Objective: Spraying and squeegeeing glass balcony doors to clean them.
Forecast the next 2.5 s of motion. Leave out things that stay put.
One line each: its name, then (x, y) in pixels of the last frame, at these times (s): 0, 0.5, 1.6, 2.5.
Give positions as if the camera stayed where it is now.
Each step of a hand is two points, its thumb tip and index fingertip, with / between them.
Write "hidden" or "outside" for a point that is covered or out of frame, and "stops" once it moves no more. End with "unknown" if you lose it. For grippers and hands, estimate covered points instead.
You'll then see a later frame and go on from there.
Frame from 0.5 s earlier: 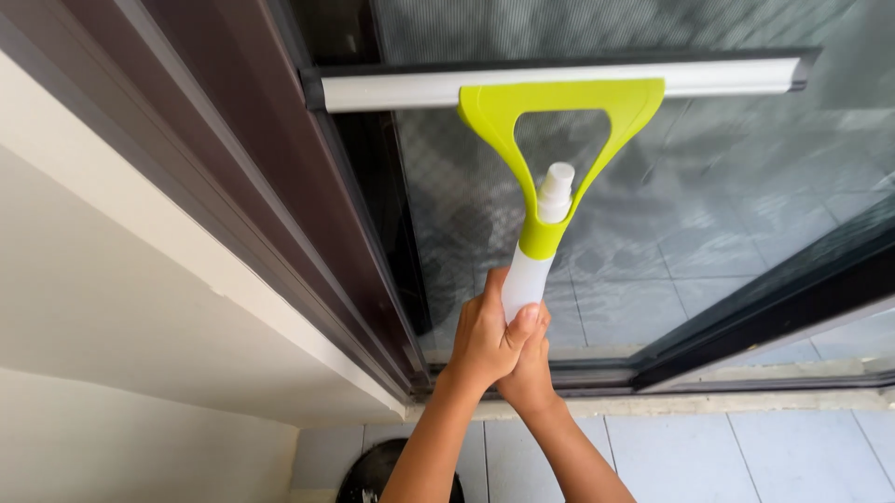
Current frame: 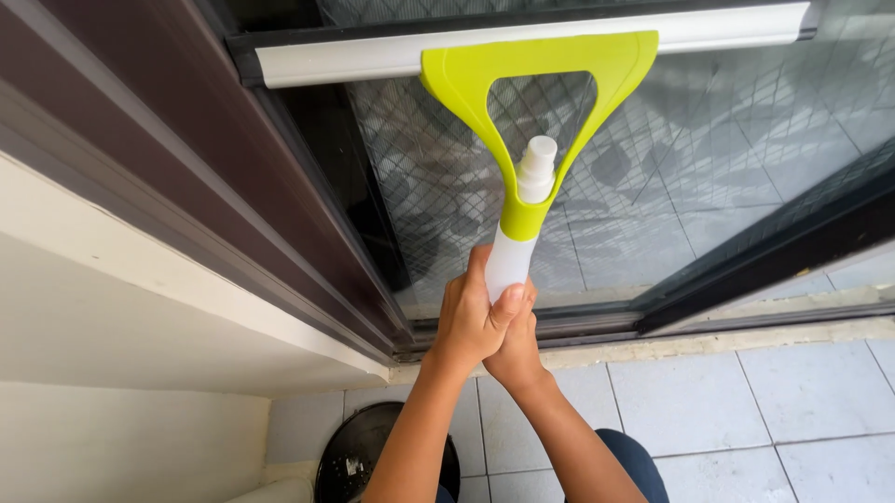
lime green and white spray squeegee: (537, 147) (527, 210) (491, 256) (494, 264)
left hand: (523, 283)/(507, 249) (518, 294)/(507, 272) (490, 304)/(488, 298) (490, 303)/(487, 297)
right hand: (475, 299)/(497, 274) (481, 309)/(493, 291) (471, 326)/(488, 310) (471, 326)/(491, 309)

